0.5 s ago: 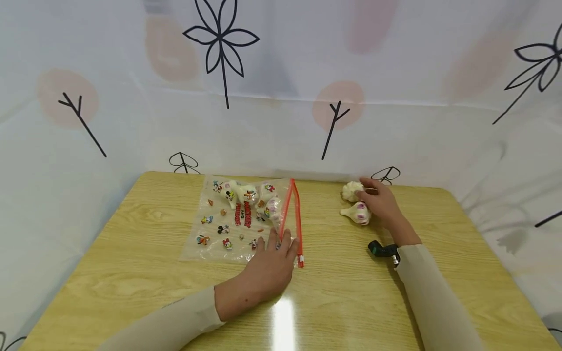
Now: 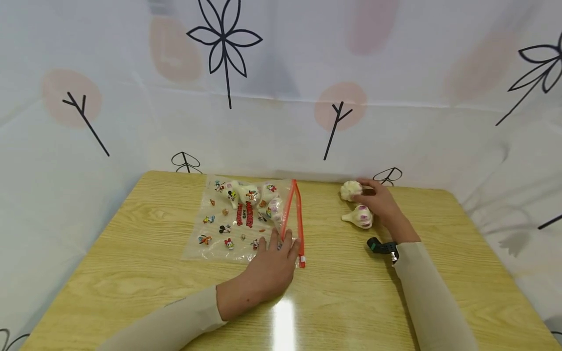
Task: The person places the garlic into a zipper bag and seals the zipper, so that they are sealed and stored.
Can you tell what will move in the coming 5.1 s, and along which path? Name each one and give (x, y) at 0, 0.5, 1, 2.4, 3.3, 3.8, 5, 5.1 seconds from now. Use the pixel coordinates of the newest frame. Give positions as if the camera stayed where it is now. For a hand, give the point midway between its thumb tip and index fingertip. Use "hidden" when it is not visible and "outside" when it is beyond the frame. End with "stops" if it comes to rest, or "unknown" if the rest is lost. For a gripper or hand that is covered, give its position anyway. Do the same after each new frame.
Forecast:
knobbly white garlic bulb: (351, 191) (350, 190) (352, 191) (328, 196) (310, 208) (300, 217) (295, 218) (294, 217)
right hand: (363, 189) (358, 188) (359, 189) (335, 194) (319, 207) (308, 218) stops

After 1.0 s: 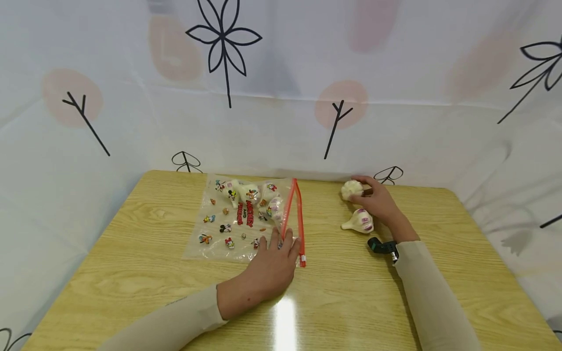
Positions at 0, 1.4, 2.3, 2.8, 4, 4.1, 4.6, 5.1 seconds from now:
knobbly white garlic bulb: (352, 190) (328, 195) (311, 207) (300, 217) (296, 217) (295, 216) (290, 215) (284, 213)
right hand: (359, 188) (336, 193) (319, 206) (308, 217) (305, 218) (304, 217) (299, 217) (294, 213)

